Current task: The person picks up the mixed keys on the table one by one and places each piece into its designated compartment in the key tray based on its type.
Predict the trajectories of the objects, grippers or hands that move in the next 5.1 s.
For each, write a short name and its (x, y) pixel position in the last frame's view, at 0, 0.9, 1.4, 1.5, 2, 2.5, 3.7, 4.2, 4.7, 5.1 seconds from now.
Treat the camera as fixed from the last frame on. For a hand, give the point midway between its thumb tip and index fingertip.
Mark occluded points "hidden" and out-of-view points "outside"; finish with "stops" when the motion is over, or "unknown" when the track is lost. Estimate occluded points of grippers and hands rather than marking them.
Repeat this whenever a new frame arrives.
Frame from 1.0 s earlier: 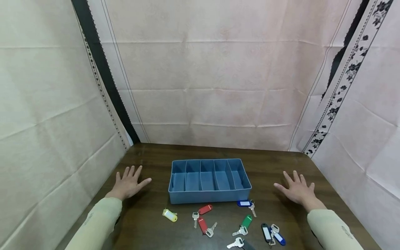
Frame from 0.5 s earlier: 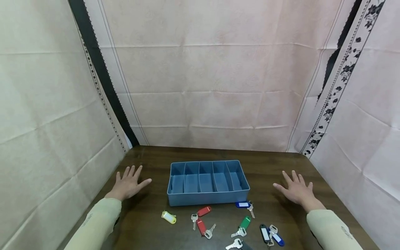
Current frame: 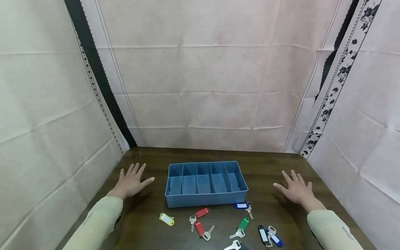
left hand: (147, 171) (156, 170) (163, 173) unknown
right hand: (278, 178) (275, 177) (271, 175) (270, 175) (265, 177) (258, 181) (246, 203) (247, 204) (247, 205) (250, 197)

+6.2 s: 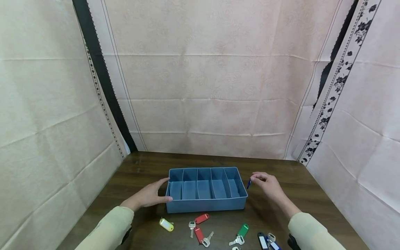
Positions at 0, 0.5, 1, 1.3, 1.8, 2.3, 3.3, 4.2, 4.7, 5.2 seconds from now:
key with blue tag: (249, 183) (243, 175) (237, 173) (235, 195) stops
right hand: (250, 177) (244, 167) (237, 163) (235, 163) (242, 163) (252, 170) (268, 205) (275, 234) (272, 237) (269, 236)

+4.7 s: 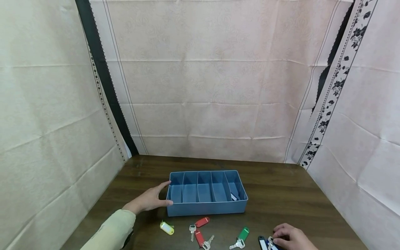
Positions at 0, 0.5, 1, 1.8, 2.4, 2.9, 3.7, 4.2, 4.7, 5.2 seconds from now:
key with blue tag: (273, 244) (272, 245) (272, 244) (269, 227) (264, 214) (263, 203) (249, 183) (241, 176) (236, 175) (234, 175)
right hand: (273, 240) (270, 239) (268, 239) (270, 223) (266, 209) (264, 195) (251, 175) (242, 169) (237, 167) (235, 168)

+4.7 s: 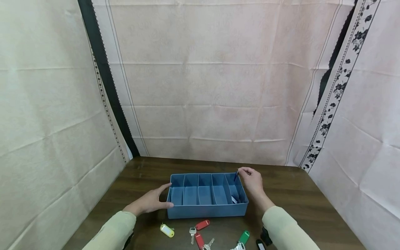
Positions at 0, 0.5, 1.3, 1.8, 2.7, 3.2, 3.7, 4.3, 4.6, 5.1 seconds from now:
key with blue tag: (236, 177) (235, 177) (234, 191) stops
left hand: (171, 193) (171, 193) (171, 193) (170, 194) (169, 196) (162, 203) (161, 215) (161, 221) (162, 223) (162, 226)
right hand: (238, 170) (236, 170) (238, 179) (237, 187) (237, 191) stops

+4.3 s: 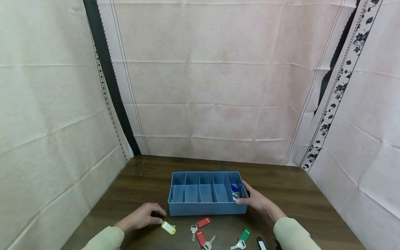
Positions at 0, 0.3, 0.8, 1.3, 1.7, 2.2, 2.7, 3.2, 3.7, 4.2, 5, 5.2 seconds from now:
key with yellow tag: (169, 228) (168, 227) (171, 229) (172, 226) (167, 218) (168, 204) (176, 185) (176, 181) (179, 199) stops
left hand: (163, 219) (164, 221) (164, 223) (164, 219) (164, 211) (165, 195) (171, 179) (173, 173) (173, 170) (172, 171) (173, 175) (174, 177)

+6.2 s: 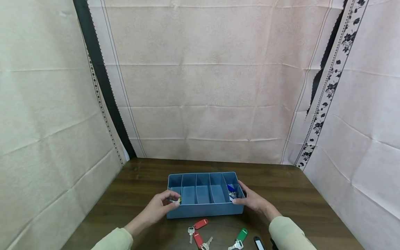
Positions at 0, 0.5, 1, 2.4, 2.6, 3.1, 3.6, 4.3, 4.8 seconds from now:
key with red tag: (198, 226) (198, 226) (198, 226) (198, 226) (197, 227) (195, 225) (194, 213) (190, 190) (187, 181)
left hand: (178, 200) (186, 215) (190, 224) (192, 228) (192, 226) (193, 217) (193, 205) (187, 182) (185, 174)

